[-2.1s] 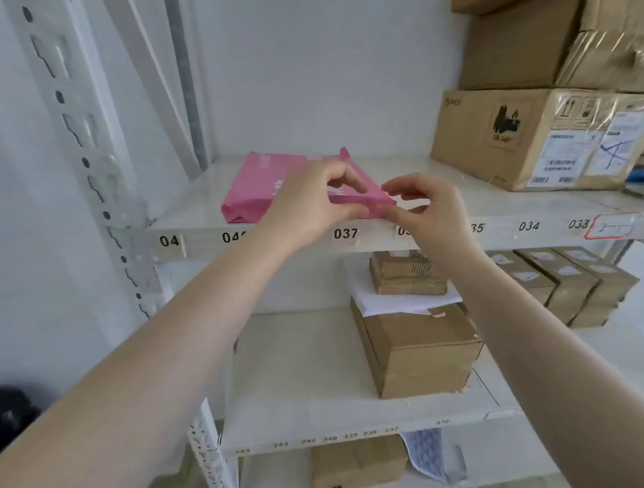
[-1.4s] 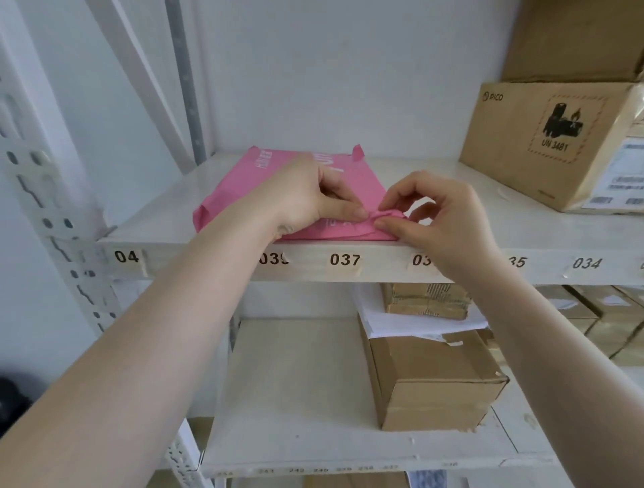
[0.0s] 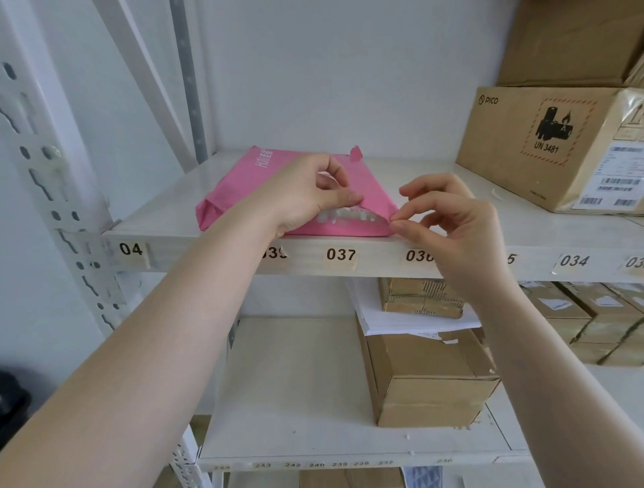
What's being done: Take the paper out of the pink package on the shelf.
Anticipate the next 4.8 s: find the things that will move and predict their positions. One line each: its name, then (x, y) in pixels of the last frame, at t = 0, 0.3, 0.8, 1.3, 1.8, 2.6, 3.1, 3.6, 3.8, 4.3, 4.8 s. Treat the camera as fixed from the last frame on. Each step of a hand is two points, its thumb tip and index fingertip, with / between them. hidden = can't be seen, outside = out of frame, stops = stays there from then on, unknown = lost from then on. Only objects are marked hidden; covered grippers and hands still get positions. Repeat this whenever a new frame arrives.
left hand: (362, 200)/(350, 192) (359, 213)/(368, 209) (344, 219)/(338, 188) (304, 209)/(297, 203) (315, 216)/(316, 204) (310, 246)/(310, 241) (250, 214)/(261, 189) (254, 216)/(237, 185) (255, 223)/(234, 187) (287, 193)/(292, 198) (286, 219)/(285, 206)
right hand: (390, 225)/(392, 220) (388, 217)/(391, 216) (363, 237)/(376, 208) (306, 205)/(314, 204) (306, 182)/(314, 184) (311, 215)/(324, 208) (263, 224)/(285, 189) (248, 232)/(285, 181) (253, 225)/(286, 185) (294, 184)/(322, 182) (288, 233)/(319, 186)

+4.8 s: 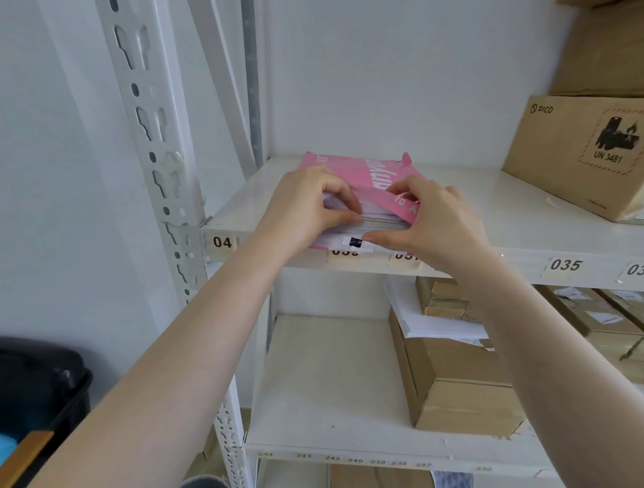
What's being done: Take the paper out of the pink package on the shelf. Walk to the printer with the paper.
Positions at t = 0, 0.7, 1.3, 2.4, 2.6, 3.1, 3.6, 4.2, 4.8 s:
pink paper package: (362, 186) (365, 186) (372, 196) (372, 196) (372, 196) hidden hidden hidden hidden
stack of white paper: (367, 217) (368, 214) (389, 243) (368, 305) (372, 341) (497, 474) outside hidden hidden
left hand: (361, 220)/(360, 208) (364, 203)/(363, 208) (357, 247)/(351, 254) (314, 348)/(324, 338) (323, 372)/(335, 361) outside/(448, 477) outside unknown
right hand: (363, 233)/(388, 191) (361, 219)/(390, 189) (434, 230)/(482, 197) (423, 350)/(413, 343) (431, 423)/(423, 417) outside unknown

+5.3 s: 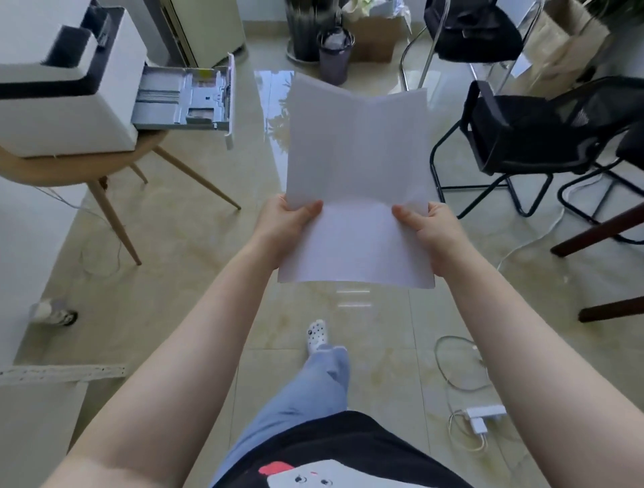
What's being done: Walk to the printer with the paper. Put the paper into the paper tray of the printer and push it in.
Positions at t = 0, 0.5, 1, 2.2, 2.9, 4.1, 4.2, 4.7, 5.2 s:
stack of white paper: (356, 186) (371, 63) outside outside (208, 44) (182, 87) stops
left hand: (321, 204)/(321, 203) (343, 80)/(343, 78) (329, 14)/(330, 14) outside (213, 48)/(211, 53) (179, 94)/(183, 113) stops
right hand: (391, 207)/(389, 210) (398, 79)/(395, 85) (371, 9)/(371, 9) outside (213, 33)/(219, 41) (191, 71)/(194, 71) (190, 72)/(193, 72) (189, 75)/(197, 79) (190, 76)/(194, 78)

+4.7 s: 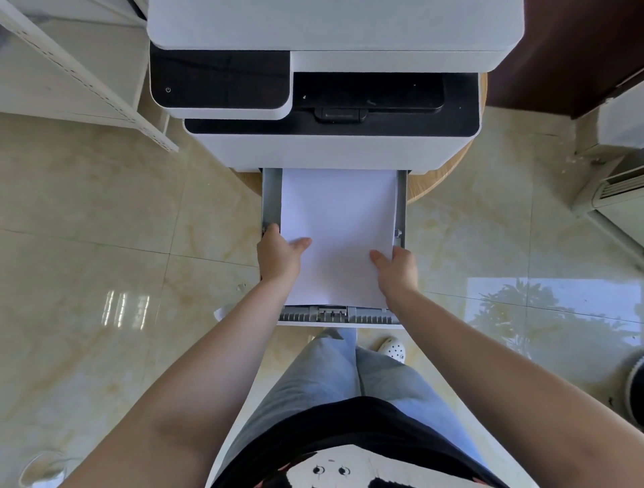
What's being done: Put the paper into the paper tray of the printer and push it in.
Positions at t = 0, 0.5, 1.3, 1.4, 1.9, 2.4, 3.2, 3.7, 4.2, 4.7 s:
left hand: (309, 238)/(288, 239) (309, 236)/(286, 242) (301, 242)/(277, 223) (298, 231)/(277, 214) (290, 202)/(278, 195) (324, 274)/(256, 224) (328, 300)/(274, 234) (304, 287)/(269, 237) (303, 276)/(278, 236) (269, 264)/(264, 262)
right hand: (374, 250)/(374, 260) (374, 250)/(374, 256) (383, 244)/(398, 248) (387, 231)/(396, 223) (385, 209)/(392, 194) (352, 279)/(413, 231) (352, 301)/(413, 248) (369, 292)/(403, 245) (371, 271)/(392, 236) (396, 269)/(398, 262)

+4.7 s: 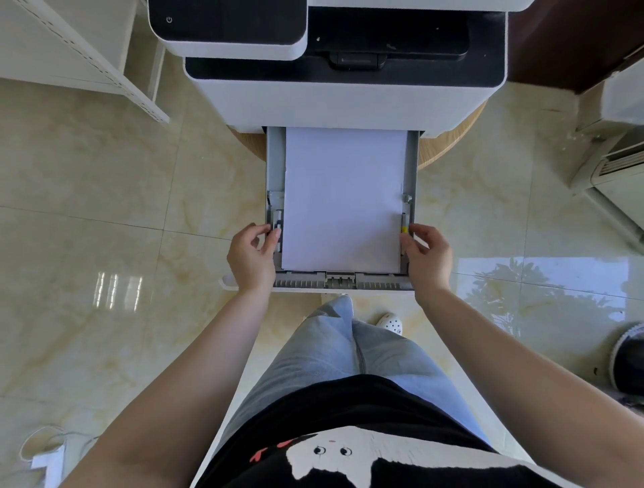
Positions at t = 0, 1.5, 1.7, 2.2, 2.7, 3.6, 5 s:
stack of white paper: (344, 200) (344, 200) (344, 200) (344, 200) (344, 200) (344, 200) (343, 138)
gray printer paper tray: (341, 209) (341, 209) (341, 209) (341, 209) (341, 209) (341, 213) (340, 146)
left hand: (275, 229)/(270, 227) (311, 264)/(260, 225) (311, 264)/(260, 223) (310, 262)/(263, 231) (307, 263)/(253, 225) (330, 295)/(329, 294) (327, 153)/(328, 162)
right hand: (406, 235)/(408, 228) (365, 269)/(422, 222) (366, 269)/(423, 223) (368, 270)/(425, 225) (376, 270)/(428, 235) (363, 291)/(365, 286) (364, 154)/(359, 166)

